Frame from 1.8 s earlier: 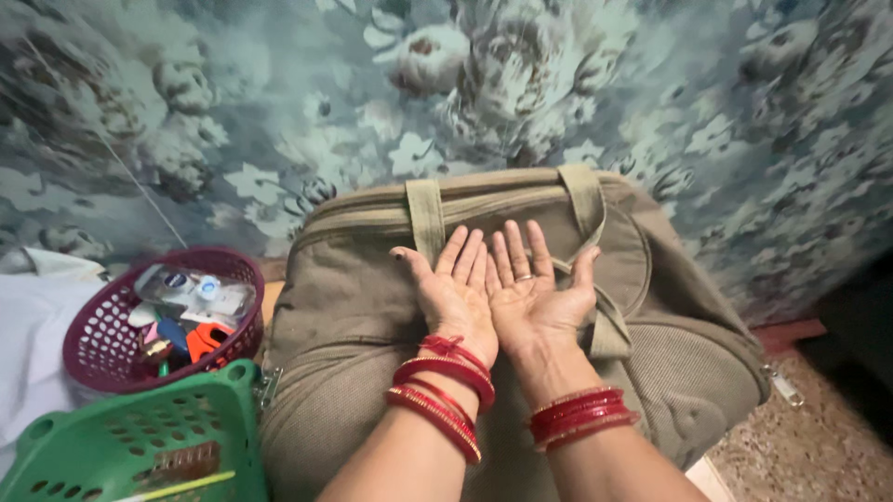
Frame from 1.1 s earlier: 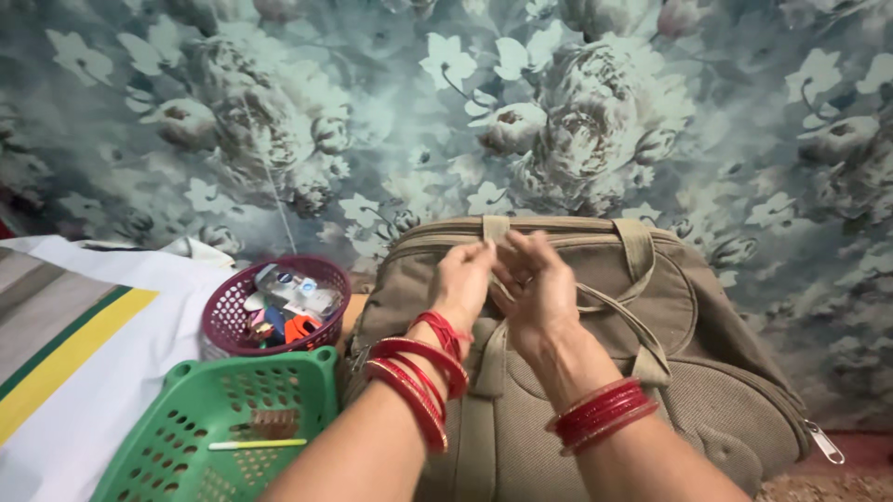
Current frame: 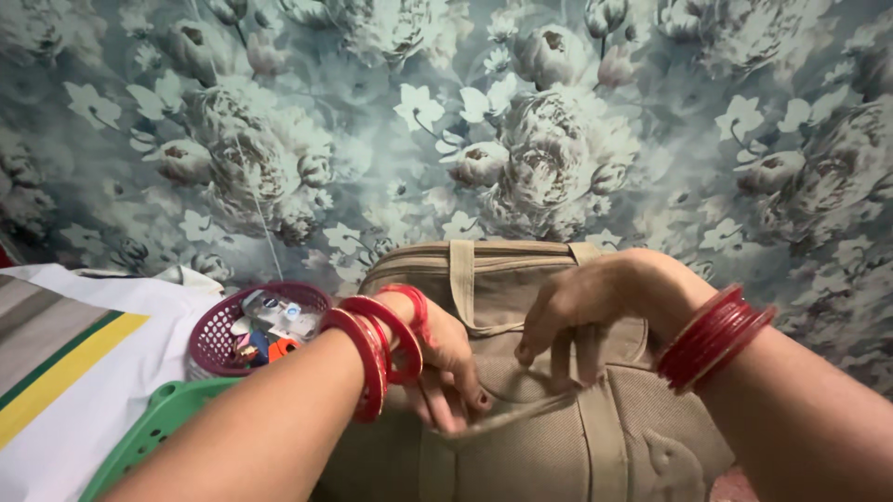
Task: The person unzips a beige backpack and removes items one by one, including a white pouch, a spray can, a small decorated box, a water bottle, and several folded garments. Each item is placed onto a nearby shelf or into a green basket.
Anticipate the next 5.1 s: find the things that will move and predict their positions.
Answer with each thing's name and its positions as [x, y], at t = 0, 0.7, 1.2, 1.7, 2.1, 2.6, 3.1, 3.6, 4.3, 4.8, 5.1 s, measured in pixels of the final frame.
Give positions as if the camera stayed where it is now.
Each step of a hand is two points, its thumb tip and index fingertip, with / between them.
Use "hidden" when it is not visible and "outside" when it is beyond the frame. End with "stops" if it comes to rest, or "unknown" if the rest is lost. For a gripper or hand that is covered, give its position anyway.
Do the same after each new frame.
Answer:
beige zippered travel bag: [523, 388] [507, 368] [510, 361] [515, 371] [526, 362] [521, 365] [509, 366] [508, 370] [499, 382] [523, 377] [523, 377]
left hand: [476, 396]/[468, 406] [474, 279]/[470, 267] [483, 231]/[470, 226] [485, 252]/[470, 255] [388, 303]/[371, 282] [338, 360]/[344, 349] [353, 328]/[361, 323] [354, 353]/[369, 337] [366, 340]/[382, 321] [360, 339]/[365, 334] [365, 363]/[369, 349]
right hand: [536, 352]/[531, 364] [525, 281]/[536, 265] [493, 225]/[513, 239] [498, 244]/[511, 246] [416, 298]/[416, 264] [368, 348]/[365, 341] [339, 363]/[356, 354] [342, 363]/[367, 335] [406, 331]/[413, 331] [415, 350]/[422, 349] [397, 331]/[403, 331]

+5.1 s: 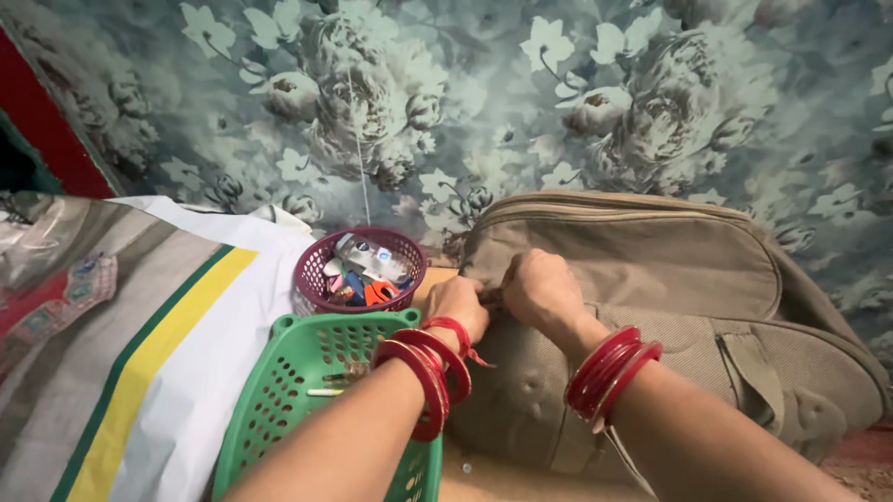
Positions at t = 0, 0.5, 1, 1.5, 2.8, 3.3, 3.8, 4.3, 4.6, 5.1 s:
beige zippered travel bag: [649, 335] [644, 327] [634, 323] [639, 337] [628, 333] [628, 334] [629, 332] [639, 316] [632, 309] [632, 302]
left hand: [485, 312]/[487, 298] [583, 297]/[568, 296] [690, 318]/[644, 310] [753, 304]/[727, 296] [749, 283]/[735, 265] [774, 293]/[765, 282] [767, 283]/[763, 284] [793, 273]/[812, 253] [794, 257]/[804, 252] [804, 253]/[806, 244]
right hand: [514, 283]/[516, 283] [628, 277]/[630, 276] [785, 273]/[782, 269] [795, 274]/[803, 269] [782, 267]/[811, 264] [813, 274]/[824, 274] [800, 278]/[813, 280] [811, 262]/[823, 264] [823, 253]/[836, 270] [824, 246]/[836, 263]

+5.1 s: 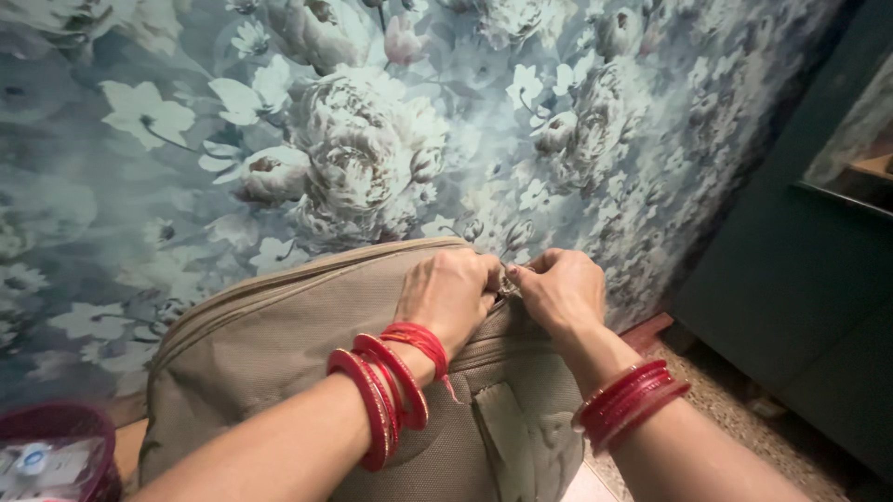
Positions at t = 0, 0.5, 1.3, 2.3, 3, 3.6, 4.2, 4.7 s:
beige zippered travel bag: [363, 404] [367, 398] [377, 425] [361, 418] [372, 397] [375, 374] [378, 408] [381, 400]
left hand: [493, 292]/[491, 281] [500, 300]/[499, 286] [479, 291]/[481, 253] [489, 267]/[498, 250] [470, 261]/[451, 255] [481, 263]/[465, 255] [477, 245]/[471, 237] [458, 229]/[452, 231]
right hand: [512, 268]/[528, 277] [521, 282]/[525, 288] [471, 297]/[514, 258] [499, 283]/[505, 281] [485, 274]/[482, 274] [492, 242]/[484, 238] [478, 272]/[477, 272] [489, 257]/[492, 261]

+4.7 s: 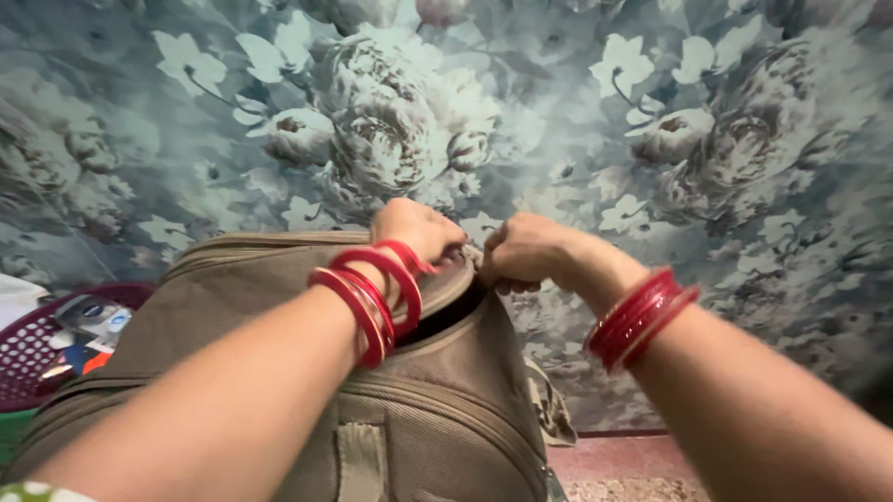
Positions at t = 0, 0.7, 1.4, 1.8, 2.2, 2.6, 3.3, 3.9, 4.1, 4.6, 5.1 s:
beige zippered travel bag: [300, 390] [303, 382] [313, 381] [323, 390] [297, 397] [306, 379] [293, 368] [292, 372] [295, 381] [269, 411] [273, 400]
left hand: [467, 236]/[461, 236] [461, 252]/[469, 244] [446, 247]/[448, 242] [325, 227]/[326, 226] [275, 226]/[275, 229] [143, 243]/[149, 242] [83, 298]/[93, 293] [104, 307]/[108, 298] [160, 305]/[173, 294] [404, 366]/[415, 338] [493, 450]/[499, 402]
right hand: [485, 279]/[493, 285] [470, 257]/[477, 257] [455, 273]/[474, 259] [429, 272]/[440, 239] [377, 237]/[378, 235] [207, 259]/[213, 246] [112, 293]/[118, 294] [165, 314]/[126, 289] [214, 325]/[193, 298] [434, 358]/[426, 338] [544, 411]/[561, 402]

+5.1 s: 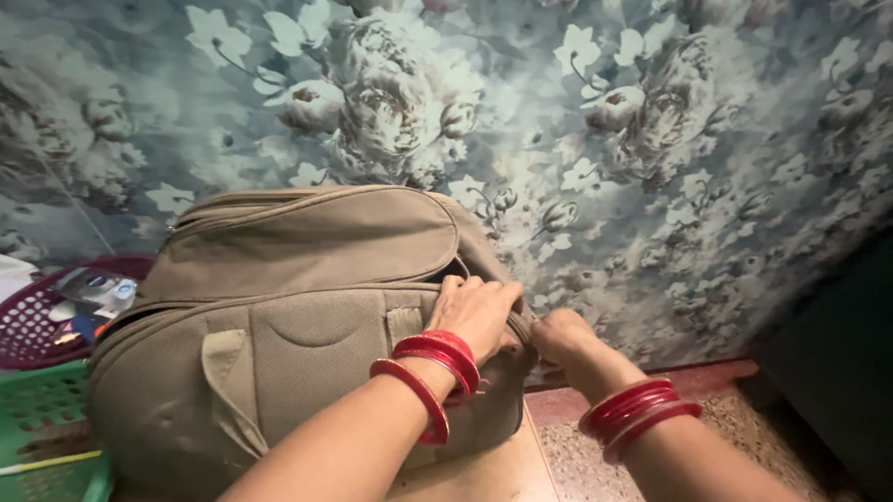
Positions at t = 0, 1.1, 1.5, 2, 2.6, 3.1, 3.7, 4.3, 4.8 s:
beige zippered travel bag: [318, 328] [306, 326] [310, 330] [312, 334] [310, 328] [304, 339] [304, 330] [355, 291] [357, 289]
left hand: [508, 341]/[511, 305] [487, 280]/[493, 276] [479, 279]/[484, 282] [408, 258]/[403, 254] [273, 272]/[264, 264] [85, 386]/[79, 387] [130, 308]/[131, 309] [226, 241]/[208, 208] [232, 241]/[208, 230]
right hand: [539, 320]/[551, 314] [496, 271]/[514, 292] [486, 281]/[494, 280] [404, 316]/[416, 250] [292, 315]/[301, 281] [84, 380]/[73, 378] [93, 314]/[99, 294] [256, 208]/[267, 157] [257, 235]/[269, 240]

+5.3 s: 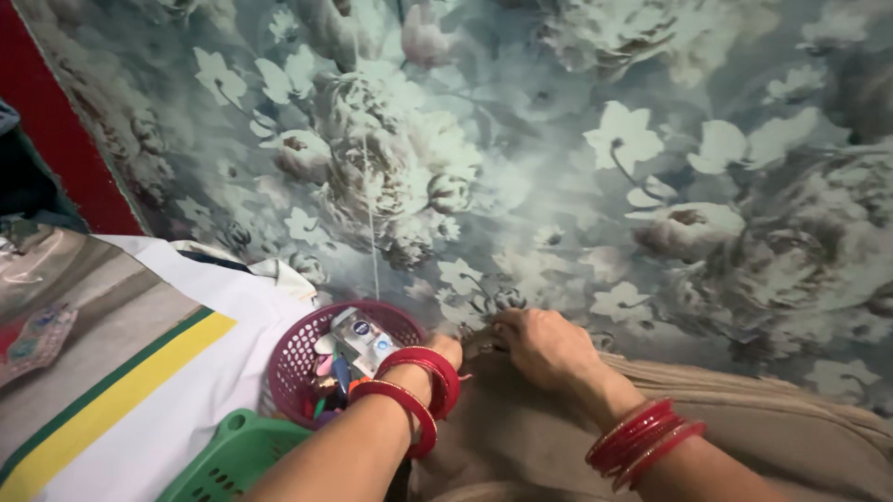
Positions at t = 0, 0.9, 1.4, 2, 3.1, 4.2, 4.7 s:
beige zippered travel bag: [642, 467] [598, 449] [634, 474] [666, 494] [660, 484] [578, 485] [600, 491]
left hand: [459, 324]/[462, 332] [478, 305]/[470, 299] [558, 285]/[543, 284] [768, 337]/[752, 337] [863, 411]/[849, 394] [848, 448]/[835, 425] outside/[892, 484]
right hand: [503, 328]/[497, 323] [481, 318]/[471, 299] [553, 307]/[550, 288] [770, 330]/[749, 330] [863, 403]/[864, 409] [824, 485]/[842, 496] [858, 477]/[856, 488]

